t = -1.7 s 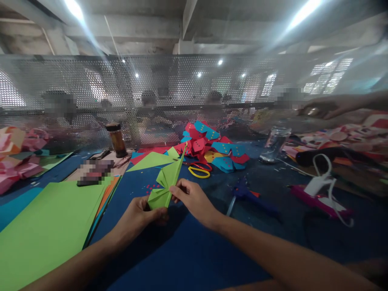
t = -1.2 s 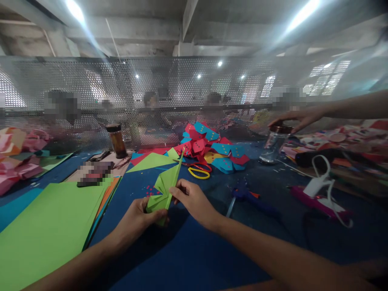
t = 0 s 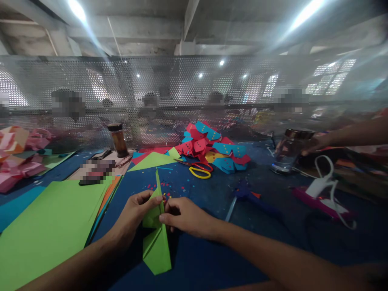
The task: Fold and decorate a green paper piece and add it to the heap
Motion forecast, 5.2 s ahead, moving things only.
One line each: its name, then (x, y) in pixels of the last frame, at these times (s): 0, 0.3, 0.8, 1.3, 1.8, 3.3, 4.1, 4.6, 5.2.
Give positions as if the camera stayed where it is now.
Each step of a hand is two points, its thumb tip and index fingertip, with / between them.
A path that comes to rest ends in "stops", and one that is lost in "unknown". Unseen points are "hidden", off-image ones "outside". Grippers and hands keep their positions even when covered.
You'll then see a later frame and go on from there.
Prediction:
folded green paper piece: (157, 230) (155, 232) (155, 240) (153, 240) (152, 239) (156, 242) (159, 235) (159, 237) (160, 238)
left hand: (164, 197)/(161, 203) (165, 197)/(160, 204) (168, 203)/(161, 212) (167, 203)/(163, 210) (166, 202)/(160, 211) (164, 200)/(162, 207) (165, 199)/(163, 202) unknown
right hand: (160, 219)/(166, 221) (160, 209)/(165, 213) (165, 198)/(164, 200) (164, 201)/(164, 201) (164, 202)/(164, 202) (170, 199)/(162, 201) (163, 204)/(167, 207) (164, 205)/(167, 209) (162, 208)/(168, 214)

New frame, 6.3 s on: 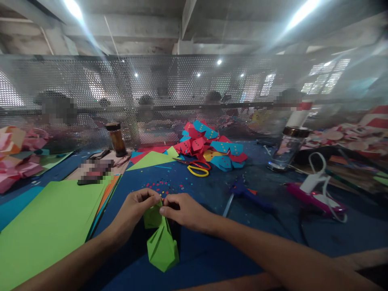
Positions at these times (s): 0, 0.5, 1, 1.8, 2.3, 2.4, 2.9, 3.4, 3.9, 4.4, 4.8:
folded green paper piece: (161, 237) (162, 234) (163, 234) (163, 231) (162, 227) (162, 228) (162, 227) (163, 232) (161, 229) (162, 226) (161, 224)

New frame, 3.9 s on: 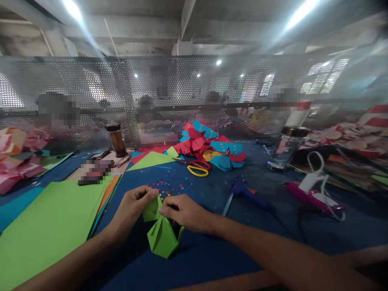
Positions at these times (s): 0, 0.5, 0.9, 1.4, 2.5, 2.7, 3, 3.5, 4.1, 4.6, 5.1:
folded green paper piece: (161, 228) (162, 225) (162, 224) (163, 218) (163, 215) (163, 215) (162, 212) (159, 210) (157, 185) (163, 187) (164, 193)
left hand: (161, 191)/(155, 201) (163, 194)/(156, 202) (161, 191)/(154, 203) (157, 188)/(157, 201) (155, 185)/(154, 198) (155, 186)/(154, 198) (155, 184)/(154, 196) (159, 190)/(160, 189) (153, 184)/(159, 183) (146, 178)/(150, 168) (154, 188)/(154, 190)
right hand: (160, 210)/(168, 218) (161, 208)/(170, 216) (161, 207)/(170, 215) (162, 203)/(171, 211) (162, 201)/(171, 210) (162, 201)/(172, 210) (162, 199)/(170, 208) (167, 191)/(163, 190) (172, 184)/(169, 185) (176, 179)/(172, 181) (174, 182)/(171, 184)

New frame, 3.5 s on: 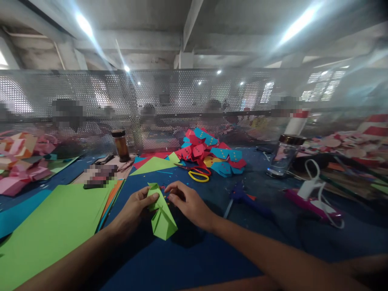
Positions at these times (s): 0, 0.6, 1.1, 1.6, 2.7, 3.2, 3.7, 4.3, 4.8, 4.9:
folded green paper piece: (161, 213) (160, 189) (165, 191) (166, 197) (161, 187) (160, 187) (160, 183) (157, 184) (155, 180) (155, 180)
blue hot glue gun: (243, 196) (243, 196) (243, 196) (243, 196) (241, 196) (241, 173) (200, 173) (191, 185) stops
left hand: (162, 194)/(162, 193) (155, 188)/(162, 187) (149, 182)/(153, 173) (156, 192)/(156, 194) (150, 187)/(149, 187) (150, 186)/(149, 186) (151, 183)/(148, 186) (148, 182)/(147, 184) (145, 180)/(143, 182) (146, 180)/(144, 182)
right hand: (169, 196)/(165, 194) (174, 189)/(171, 189) (177, 184)/(174, 186) (175, 187)/(172, 189) (249, 204)/(248, 197) (235, 180)/(228, 183) (190, 181)/(189, 179) (187, 194)/(185, 194) stops

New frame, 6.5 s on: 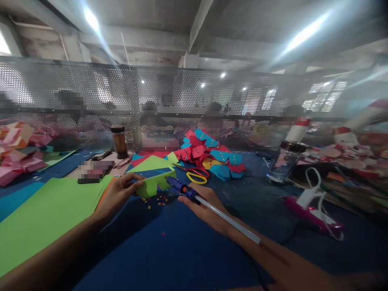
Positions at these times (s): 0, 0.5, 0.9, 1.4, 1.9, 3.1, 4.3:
folded green paper piece: (155, 183) (155, 183) (155, 183) (155, 182) (144, 172) (131, 173) (133, 174)
blue hot glue gun: (185, 190) (184, 190) (184, 190) (186, 189) (190, 182) (178, 184) (175, 185)
left hand: (144, 181)/(144, 183) (145, 181)/(144, 182) (145, 181)/(144, 183) (145, 181)/(143, 182) (133, 174)/(131, 176) (122, 173)/(120, 175) (123, 174)/(122, 177)
right hand: (180, 197)/(191, 201) (181, 197)/(192, 201) (181, 198)/(191, 201) (181, 196)/(191, 200) (180, 189)/(186, 194) (170, 192)/(177, 194) (168, 193)/(174, 194)

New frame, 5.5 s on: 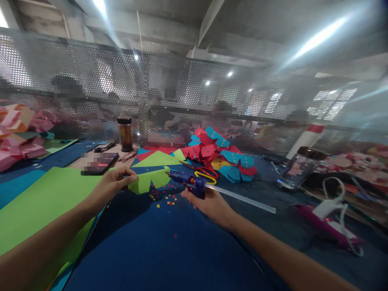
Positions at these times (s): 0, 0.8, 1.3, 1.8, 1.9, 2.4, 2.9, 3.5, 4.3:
blue hot glue gun: (190, 182) (188, 189) (185, 189) stops
right hand: (182, 192)/(184, 191) (181, 197)/(188, 200) (181, 198)/(190, 201) (182, 197)/(191, 201) stops

